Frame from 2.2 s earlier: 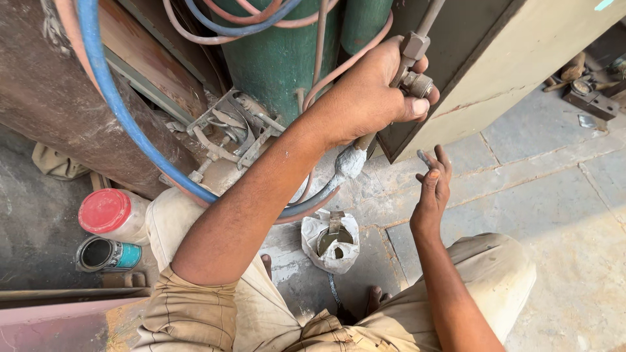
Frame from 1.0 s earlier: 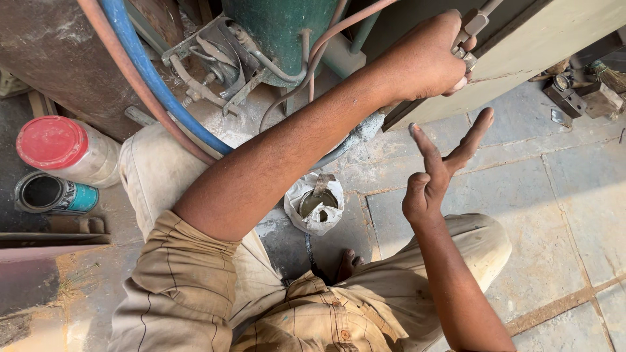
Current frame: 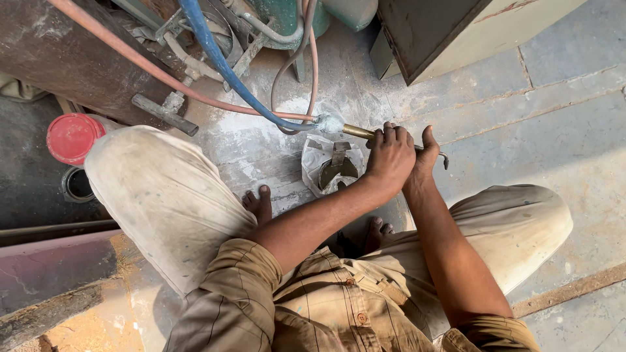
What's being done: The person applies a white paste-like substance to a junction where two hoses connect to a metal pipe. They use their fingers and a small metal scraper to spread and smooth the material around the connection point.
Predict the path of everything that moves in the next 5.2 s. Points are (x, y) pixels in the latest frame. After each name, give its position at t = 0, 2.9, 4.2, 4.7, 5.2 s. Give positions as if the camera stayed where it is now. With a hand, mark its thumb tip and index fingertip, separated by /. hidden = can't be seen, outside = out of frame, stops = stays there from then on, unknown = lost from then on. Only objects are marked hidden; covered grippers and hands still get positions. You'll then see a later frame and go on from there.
brass gas welding torch: (370, 135) (312, 126) stops
blue rubber hose: (223, 68) (261, 80) stops
pinkish-red rubber hose: (161, 75) (263, 91) stops
left hand: (402, 151)/(400, 136) (197, 189)/(203, 161) (313, 159)/(321, 132) (309, 144)/(310, 124) (305, 137)/(306, 118)
right hand: (432, 119)/(392, 117) (465, 161)/(489, 115) (359, 194)/(378, 147) (372, 186)/(373, 151) (377, 179)/(373, 151)

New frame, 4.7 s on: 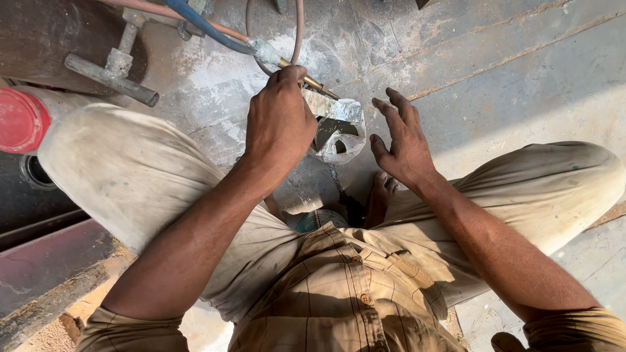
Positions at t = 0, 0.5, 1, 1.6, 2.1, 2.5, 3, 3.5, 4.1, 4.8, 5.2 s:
brass gas welding torch: (311, 82) (311, 82) (311, 82) (311, 82) (311, 82) (311, 82) (311, 82) (311, 82) (311, 82) (324, 74) (324, 75)
small metal scraper: (331, 107) (330, 98) (334, 102) (330, 103) (332, 99) (335, 123) (328, 121) (317, 121) stops
blue rubber hose: (205, 26) (205, 26) (205, 26) (205, 26) (205, 26) (205, 26) (205, 26) (205, 26) outside outside outside
pinkish-red rubber hose: (156, 9) (156, 9) (156, 9) (156, 9) (156, 9) (156, 9) (156, 9) (156, 9) outside outside outside
left hand: (297, 100)/(297, 73) (292, 92)/(291, 66) (301, 101)/(299, 72) (309, 105)/(307, 75) (304, 103)/(301, 73) (312, 110)/(310, 89) (318, 120)/(310, 98) (223, 56)/(200, 43) outside outside/(237, 21) outside/(244, 24)
right hand: (376, 142)/(377, 100) (382, 134)/(376, 100) (366, 131)/(365, 95) (351, 134)/(351, 108) (365, 136)/(350, 119) (392, 116)/(377, 102) (391, 115)/(374, 101) (396, 107)/(380, 90) (388, 117)/(367, 78) (344, 62)/(308, 43) (344, 65)/(316, 57)

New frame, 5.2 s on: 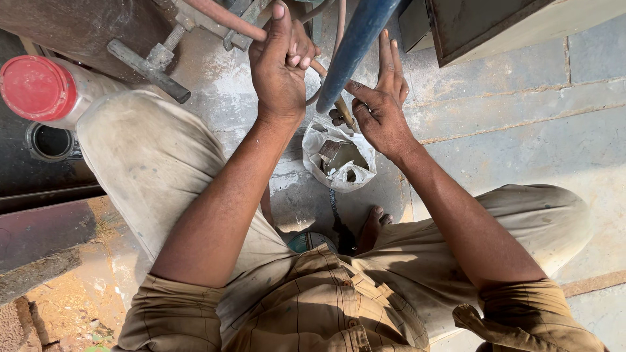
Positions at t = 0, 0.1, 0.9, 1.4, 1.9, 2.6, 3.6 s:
blue rubber hose: (354, 47) (356, 46) (354, 51) (351, 52) (340, 47) (329, 53) (304, 53)
pinkish-red rubber hose: (233, 22) (234, 21) (242, 22) (238, 22) (230, 16) (218, 20) (196, 18)
left hand: (274, 13)/(287, 55) (275, 13)/(288, 55) (280, 13)/(292, 54) (278, 12)/(288, 54) (277, 9)/(289, 49) (266, 13)/(280, 53) (256, 24)/(289, 34)
right hand: (364, 106)/(340, 93) (361, 105)/(340, 95) (356, 98)/(337, 97) (361, 92)/(341, 94) (354, 81)/(334, 91) (360, 95)/(337, 89) (357, 94)/(332, 96)

